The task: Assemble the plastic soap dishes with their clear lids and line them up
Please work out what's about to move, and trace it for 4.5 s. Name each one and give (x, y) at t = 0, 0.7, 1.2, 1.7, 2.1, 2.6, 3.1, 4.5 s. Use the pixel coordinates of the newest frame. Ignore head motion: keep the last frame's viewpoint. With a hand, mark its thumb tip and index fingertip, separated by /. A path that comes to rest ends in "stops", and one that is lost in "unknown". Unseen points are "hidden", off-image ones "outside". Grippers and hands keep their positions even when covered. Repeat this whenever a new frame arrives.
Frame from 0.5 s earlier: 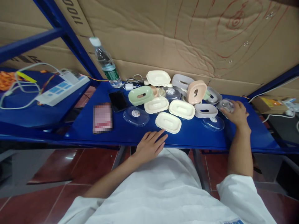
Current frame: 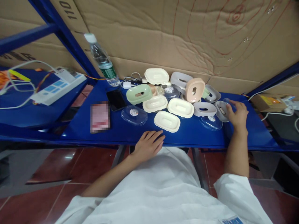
lavender slotted soap dish: (223, 111) (217, 94) (176, 97) (177, 102) stops
clear plastic lid: hidden hidden (232, 105) (230, 105) (233, 107) (232, 100) (163, 90) (166, 90)
cream soap dish tray: (167, 121) (167, 121) (167, 121) (167, 121) (167, 121) (167, 121) (167, 121) (167, 130)
left hand: (161, 141)/(164, 137) (161, 142)/(164, 137) (161, 142)/(164, 138) (161, 142)/(165, 138) (154, 139)/(159, 135) (152, 135)/(157, 133) (153, 137)/(156, 135) (154, 138)/(159, 133)
right hand: (227, 105)/(230, 101) (220, 102)/(217, 97) (178, 105)/(171, 98) (226, 108)/(232, 107) (228, 110)/(235, 110) (239, 109)/(235, 100) (164, 97)/(159, 91) (196, 124)/(198, 114)

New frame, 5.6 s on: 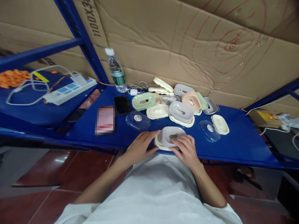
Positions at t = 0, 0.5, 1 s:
lavender slotted soap dish: (172, 136) (167, 137) (166, 136)
left hand: (158, 147)/(160, 132) (158, 147)/(161, 136) (156, 145)/(160, 138)

